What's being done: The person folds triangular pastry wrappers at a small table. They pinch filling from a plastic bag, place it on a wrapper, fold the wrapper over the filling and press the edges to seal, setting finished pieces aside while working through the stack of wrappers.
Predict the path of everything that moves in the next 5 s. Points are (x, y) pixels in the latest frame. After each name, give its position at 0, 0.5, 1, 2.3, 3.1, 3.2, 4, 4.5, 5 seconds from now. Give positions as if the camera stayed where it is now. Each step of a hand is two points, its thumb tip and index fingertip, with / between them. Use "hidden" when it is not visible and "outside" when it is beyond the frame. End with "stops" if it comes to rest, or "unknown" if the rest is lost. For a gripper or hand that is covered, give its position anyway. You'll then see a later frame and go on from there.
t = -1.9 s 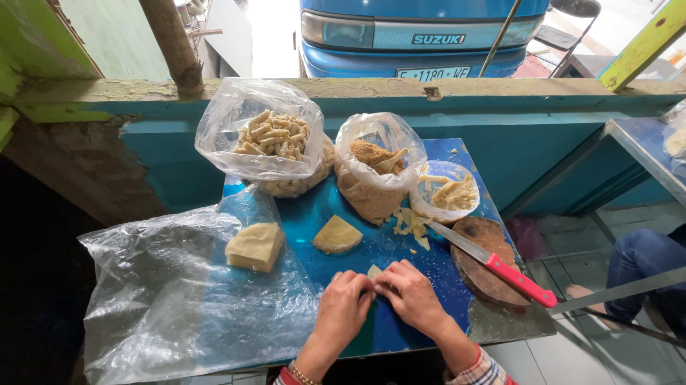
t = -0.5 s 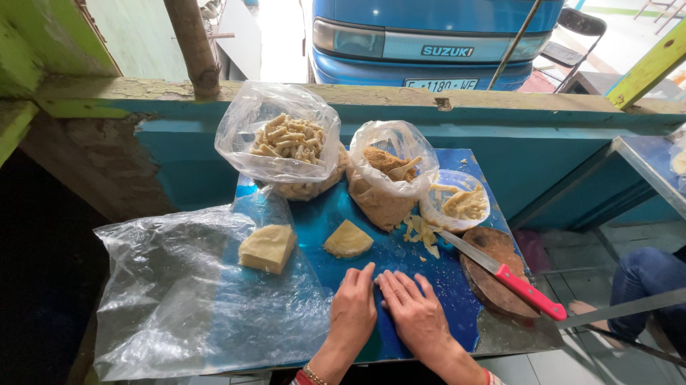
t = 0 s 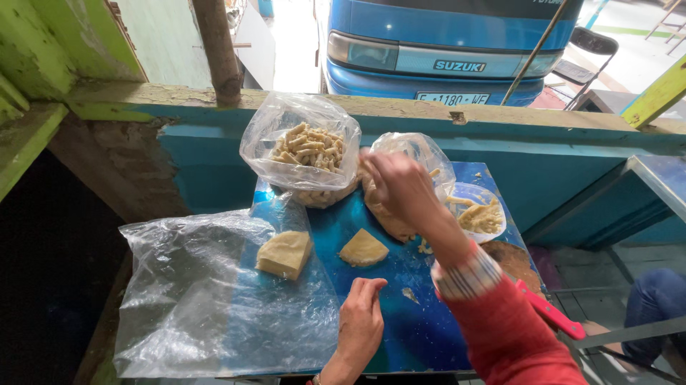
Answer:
triangular pastry wrapper: hidden (363, 247) (368, 233) (401, 295) stops
small plastic spoon: (432, 174) (432, 174) (432, 174) (432, 174) (432, 174) (432, 174) (419, 183) (417, 185) (429, 177)
left hand: (376, 293)/(383, 283) (378, 295)/(387, 284) (357, 278)/(359, 247) (377, 319)/(389, 304) (379, 324)/(390, 309) (380, 323)/(390, 308) (381, 325)/(389, 314) (384, 327)/(391, 317) (380, 322)/(389, 312)
right hand: (374, 173)/(365, 157) (367, 251)/(364, 243) (373, 223)/(368, 220) (476, 241)/(469, 235) (425, 294)/(397, 273) (431, 290)/(401, 270) (420, 179)/(431, 163) (427, 174)/(426, 173) (450, 174)/(447, 173)

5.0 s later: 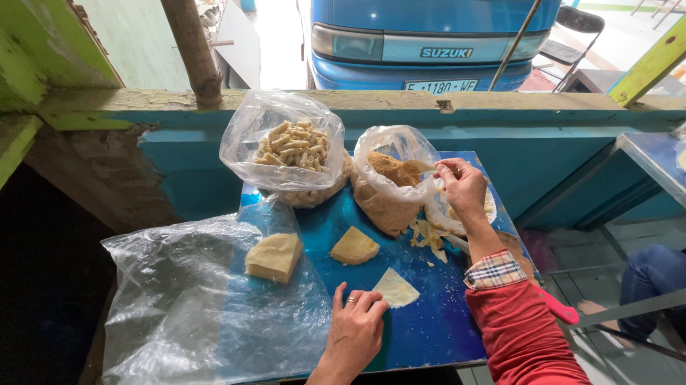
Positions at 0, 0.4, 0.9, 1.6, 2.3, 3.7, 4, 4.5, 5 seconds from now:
triangular pastry wrapper: (396, 289) (396, 289) (396, 289) (396, 289) (396, 289) (386, 280) stops
small plastic spoon: (418, 168) (422, 197) (397, 284) (409, 269) (404, 178) stops
left hand: (377, 317)/(385, 307) (371, 311)/(379, 298) (378, 310)/(393, 285) (370, 305)/(374, 286) (370, 296)/(366, 293) (379, 285)/(378, 282) (378, 286)/(378, 281) (381, 286)/(379, 287) (382, 293)/(380, 293)
right hand: (439, 164)/(436, 163) (449, 195)/(444, 194) (423, 279)/(417, 277) (434, 262)/(428, 260) (418, 231)/(416, 230) (401, 290)/(392, 280) (391, 301)/(394, 280) (387, 287)/(387, 281) (388, 290)/(389, 287)

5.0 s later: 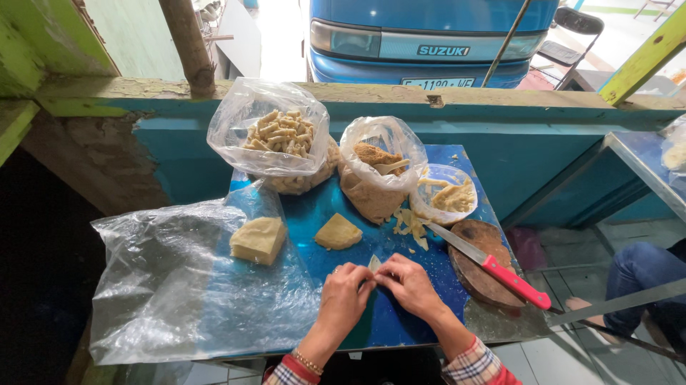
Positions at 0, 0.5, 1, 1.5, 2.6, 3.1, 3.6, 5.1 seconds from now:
triangular pastry wrapper: (374, 267) (374, 275) (383, 279) (381, 276) (383, 277) (379, 274) (375, 271) (359, 183)
left hand: (370, 281)/(368, 281) (370, 279)/(366, 281) (375, 286)/(373, 287) (372, 289)/(384, 283) (371, 289)/(383, 283) (375, 285)/(373, 285) (372, 274)/(369, 276) (361, 275)/(366, 265)
right hand: (377, 278)/(378, 275) (379, 289)/(380, 283) (398, 290)/(400, 282) (394, 283)/(394, 274) (395, 285)/(397, 279) (383, 282)/(383, 276) (379, 280)/(381, 276) (378, 189)/(371, 179)

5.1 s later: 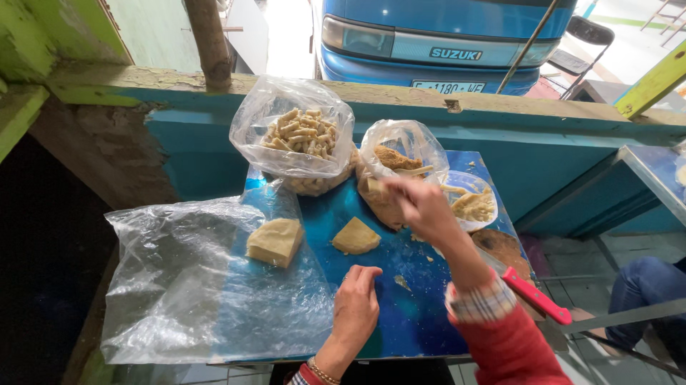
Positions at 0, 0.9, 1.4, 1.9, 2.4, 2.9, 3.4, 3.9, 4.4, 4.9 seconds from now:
triangular pastry wrapper: hidden (357, 224) (388, 277) (398, 283) stops
small plastic spoon: (414, 171) (414, 171) (414, 171) (414, 171) (414, 171) (414, 171) (414, 171) (406, 170) (418, 163) (408, 252)
left hand: (371, 280)/(378, 269) (358, 272)/(362, 241) (361, 289)/(369, 266) (371, 304)/(379, 291) (375, 309)/(382, 296) (375, 309)/(382, 296) (377, 308)/(383, 297) (379, 311)/(381, 301) (372, 302)/(377, 290) (371, 288)/(376, 274)
right hand: (395, 193)/(387, 183) (358, 217)/(356, 213) (391, 289)/(392, 281) (456, 228)/(456, 220) (431, 265)/(412, 251) (427, 269)/(399, 252) (468, 236)/(456, 217) (407, 167)/(409, 160) (441, 155)/(437, 156) (433, 240)/(427, 241)

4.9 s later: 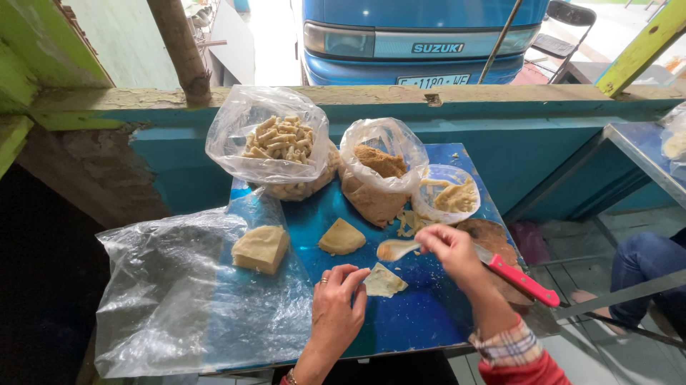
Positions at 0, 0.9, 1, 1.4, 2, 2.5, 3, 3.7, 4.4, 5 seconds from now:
small plastic spoon: (398, 249) (403, 256) (411, 224) (382, 170) (388, 173) stops
left hand: (363, 288)/(366, 274) (366, 300)/(371, 281) (361, 299)/(362, 286) (362, 291)/(356, 288) (364, 288)/(357, 286) (376, 299)/(373, 292) (367, 291)/(369, 292) (372, 288)/(371, 290) (377, 298)/(375, 298) (374, 297)/(374, 298)
right hand: (423, 236)/(418, 237) (430, 245)/(424, 245) (443, 217)/(435, 218) (388, 168)/(389, 152) (397, 286)/(401, 281) (384, 304)/(383, 284) (379, 294)/(380, 289) (378, 287)/(382, 280) (384, 296)/(389, 294) (384, 290)/(387, 287)

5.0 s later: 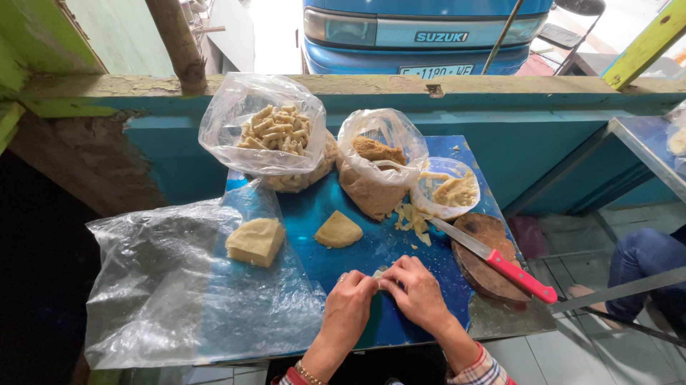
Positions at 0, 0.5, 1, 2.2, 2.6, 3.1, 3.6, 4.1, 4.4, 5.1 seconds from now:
triangular pastry wrapper: hidden hidden hidden (339, 225) (338, 221) (345, 214) (381, 265) (386, 267) stops
triangular pastry wrapper: hidden hidden hidden hidden hidden hidden (341, 227) (347, 210) (390, 206) (402, 252)
left hand: (372, 288)/(372, 289) (373, 285)/(373, 276) (355, 266)/(359, 252) (320, 243)/(326, 233) (325, 235)/(329, 227) (327, 256)/(331, 233) (329, 254)/(333, 233) (330, 261)/(334, 238) (330, 257)/(333, 236) (355, 281)/(363, 265)
right hand: (382, 281)/(385, 279) (385, 278)/(387, 273) (379, 274)/(381, 254) (343, 237)/(342, 223) (343, 223)/(341, 218) (345, 199)/(341, 198) (382, 289)/(387, 268) (346, 201)/(343, 202) (395, 198)/(389, 196) (411, 254)/(408, 249)

